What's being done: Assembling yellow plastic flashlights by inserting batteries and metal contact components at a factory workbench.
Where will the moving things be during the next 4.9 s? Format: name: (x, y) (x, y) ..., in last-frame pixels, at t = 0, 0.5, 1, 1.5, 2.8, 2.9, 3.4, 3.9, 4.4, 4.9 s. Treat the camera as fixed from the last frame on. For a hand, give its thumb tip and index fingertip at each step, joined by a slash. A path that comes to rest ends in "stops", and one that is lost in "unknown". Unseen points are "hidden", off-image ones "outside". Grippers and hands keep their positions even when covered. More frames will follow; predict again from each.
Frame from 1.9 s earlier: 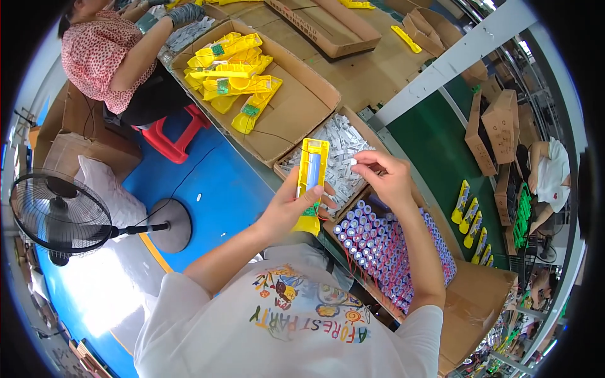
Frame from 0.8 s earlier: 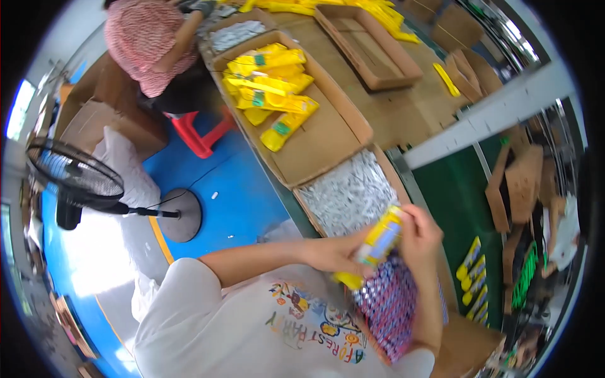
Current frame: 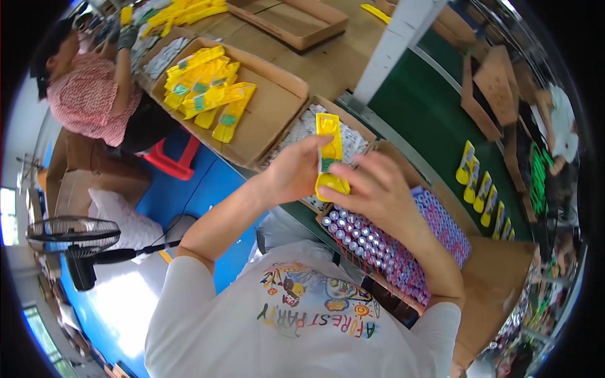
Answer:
yellow flashlight housing: (330, 156) (350, 161) (351, 180) (342, 178) (301, 181) (305, 182) (309, 181) (452, 135) (456, 147) (460, 168)
yellow flashlight housing: hidden hidden hidden hidden hidden hidden hidden hidden (238, 63) (318, 160)
blue cylindrical battery: hidden hidden hidden (372, 183) (308, 172) (313, 173) (317, 171) (461, 129) hidden hidden
small white contact strip: hidden hidden hidden hidden (341, 144) (342, 134) (323, 147) hidden hidden hidden
left hand: (330, 143)/(343, 143) (344, 197)/(346, 149) (346, 199)/(354, 173) (338, 190)/(347, 173) (303, 198)/(314, 173) (304, 193)/(317, 173) (315, 186)/(322, 179) (249, 111)/(255, 101) (238, 78)/(225, 61) (326, 182)/(331, 149)
right hand: (357, 188)/(350, 173) (353, 176)/(354, 175) (365, 184)/(364, 186) (378, 192)/(379, 184) (342, 149)/(339, 142) (343, 145)/(340, 136) (333, 148)/(342, 146) (471, 118)/(469, 112) (444, 137)/(441, 127) (349, 185)/(344, 177)

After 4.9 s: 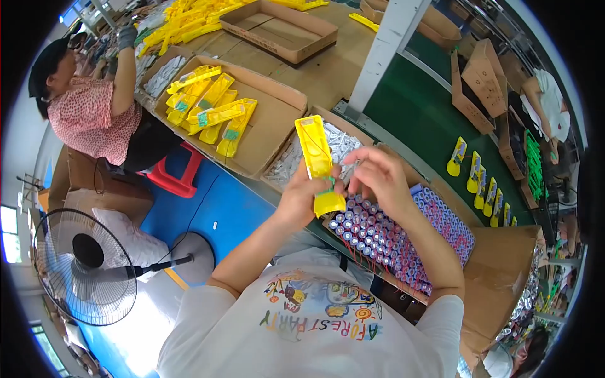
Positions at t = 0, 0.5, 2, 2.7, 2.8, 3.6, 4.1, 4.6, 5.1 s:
yellow flashlight housing: (320, 165) (333, 177) (324, 214) (282, 186) (293, 190) (352, 184) (454, 155) stops
yellow flashlight housing: hidden hidden hidden hidden hidden (217, 96) (224, 70) (366, 168) (355, 184)
blue cylindrical battery: hidden hidden (343, 224) (298, 178) (310, 184) (369, 181) (454, 147) hidden hidden
left hand: (328, 185)/(330, 154) (335, 190)/(336, 171) (341, 234)/(334, 216) (295, 186)/(308, 177) (308, 192)/(317, 181) (305, 168)/(315, 157) (218, 85)/(218, 71) (373, 270)/(396, 261) (343, 168)/(372, 187)
right hand: (351, 185)/(346, 178) (338, 213)/(344, 207) (326, 188)/(331, 200) (325, 164)/(324, 156) (323, 166)/(324, 157) (381, 154)/(376, 139) (465, 131)/(464, 121) (397, 125)/(386, 131) (385, 149)/(384, 137)

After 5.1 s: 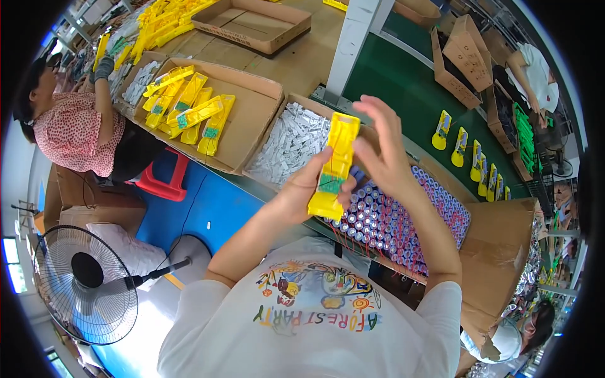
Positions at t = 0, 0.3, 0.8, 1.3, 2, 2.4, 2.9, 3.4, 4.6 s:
yellow flashlight housing: (335, 166) (319, 160) (325, 168) (314, 181) (265, 161) (272, 174) (285, 168) (299, 170) (435, 128)
yellow flashlight housing: (195, 115) (195, 115) (195, 115) (195, 115) (195, 115) (195, 115) (195, 115) (195, 115) (296, 139)
blue cylindrical battery: (347, 174) (347, 174) (347, 174) (363, 167) (261, 152) (267, 161) (276, 155) (297, 158) (433, 111)
small white contact strip: hidden hidden hidden hidden hidden (300, 137) (307, 162) (309, 132) hidden
left hand: (323, 151)/(356, 168) (323, 167)/(332, 148) (327, 181)/(328, 158) (318, 194)/(322, 170) (277, 171)/(271, 152) (282, 181)/(277, 161) (294, 163)/(287, 151) (304, 169)/(305, 155) (302, 131)/(312, 127)
right hand: (365, 128)/(363, 116) (357, 181)/(345, 183) (334, 190)/(336, 185) (369, 181)/(368, 172) (295, 151)/(299, 145) (308, 140)/(306, 134) (305, 168)/(306, 158) (319, 138)/(324, 139) (352, 142)/(341, 129)

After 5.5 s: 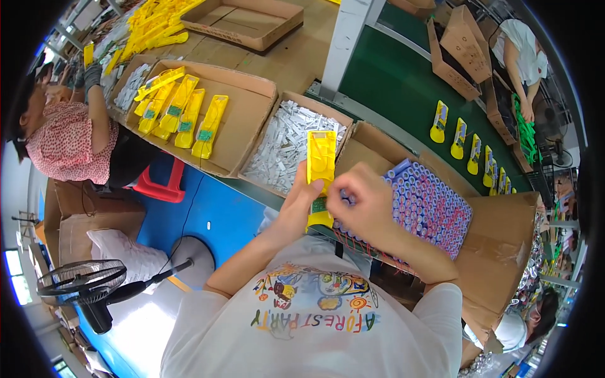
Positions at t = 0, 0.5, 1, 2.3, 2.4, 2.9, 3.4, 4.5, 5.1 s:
yellow flashlight housing: (320, 178) (330, 185) (325, 180) (246, 193) (262, 192) (287, 189) (436, 120) (441, 132) (441, 132)
yellow flashlight housing: (210, 127) (210, 127) (210, 127) (210, 127) (210, 127) (210, 127) (210, 123) (313, 165) (316, 185)
blue cylindrical battery: hidden (380, 152) (328, 166) (240, 178) (257, 178) (287, 180) (440, 112) hidden hidden
blue cylindrical battery: hidden (351, 177) (351, 177) (351, 177) (351, 177) (351, 177) (351, 177) (351, 177) (353, 164)
left hand: (319, 180)/(320, 158) (338, 201)/(338, 172) (330, 201)/(325, 156) (241, 183)/(259, 184) (257, 183)/(272, 185) (292, 195)/(295, 184) (206, 134)/(200, 117) (313, 177)/(315, 156) (320, 196)/(325, 174)
right hand: (331, 190)/(338, 188) (385, 157)/(387, 145) (344, 199)/(330, 187) (289, 151)/(288, 146) (292, 149)/(292, 147) (292, 145)/(299, 127) (447, 91)/(445, 91) (330, 186)/(332, 183) (368, 179)/(369, 173)

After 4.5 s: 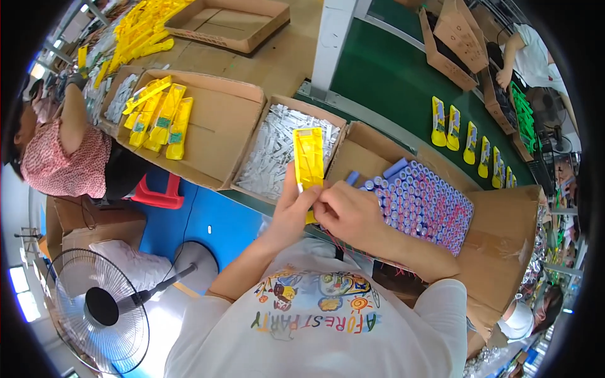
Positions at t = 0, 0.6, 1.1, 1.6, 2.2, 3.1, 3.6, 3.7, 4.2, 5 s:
yellow flashlight housing: (309, 172) (315, 190) (326, 178) (284, 181) (277, 187) (431, 115) (437, 128) stops
yellow flashlight housing: (180, 129) (180, 129) (180, 129) (180, 129) (180, 129) (207, 134) (297, 161) (299, 164) (318, 179) (295, 205)
blue cylindrical battery: (352, 179) (351, 168) (351, 159) (284, 171) (279, 173) (434, 110) hidden hidden hidden hidden
left hand: (310, 184)/(312, 161) (317, 202)/(323, 179) (335, 193)/(329, 165) (298, 196)/(291, 169) (289, 191)/(283, 165) (214, 147)/(199, 140) (299, 168)/(299, 141) (308, 186)/(303, 148) (320, 182)/(321, 160) (294, 214)/(296, 189)
right hand: (327, 192)/(330, 190) (368, 180)/(368, 174) (362, 158)/(353, 177) (299, 172)/(310, 174) (291, 147)/(287, 133) (434, 93)/(431, 90) (332, 178)/(318, 176) (325, 162)/(321, 162) (328, 195)/(330, 190) (335, 206)/(333, 183)

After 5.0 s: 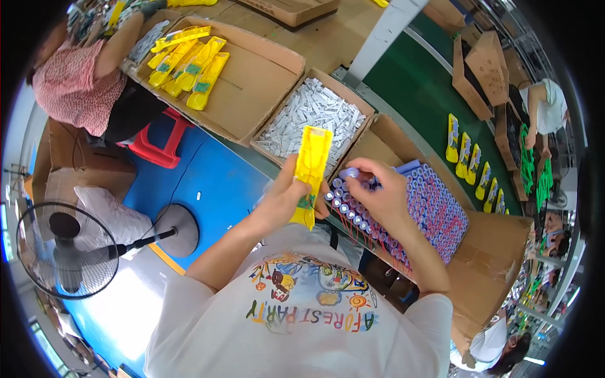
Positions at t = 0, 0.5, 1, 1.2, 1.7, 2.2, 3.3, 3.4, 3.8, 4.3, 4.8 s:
yellow flashlight housing: (309, 177) (319, 181) (256, 157) (275, 166) (298, 166) (345, 168) (457, 136) stops
yellow flashlight housing: (207, 81) (207, 81) (207, 81) (207, 81) (207, 81) (207, 81) (363, 166) (354, 177) (324, 158) (331, 168) (322, 182)
blue cylindrical battery: (354, 174) (328, 158) (253, 140) (275, 149) (301, 151) (348, 156) hidden hidden hidden hidden hidden
left hand: (307, 185)/(313, 161) (321, 192)/(329, 166) (261, 163)/(265, 141) (273, 169)/(285, 148) (304, 166)/(302, 153) (340, 166)/(342, 153) (311, 137)/(322, 126) (343, 152)/(371, 168) (332, 157)/(341, 140) (334, 174)/(339, 142) (329, 197)/(335, 162)
right hand: (346, 187)/(349, 164) (328, 203)/(307, 178) (297, 130)/(295, 124) (311, 128)/(311, 124) (319, 133)/(325, 118) (363, 127)/(355, 122) (410, 110)/(378, 116) (395, 116)/(372, 118) (361, 187)/(355, 193) (345, 187)/(349, 187) (361, 197)/(360, 176)

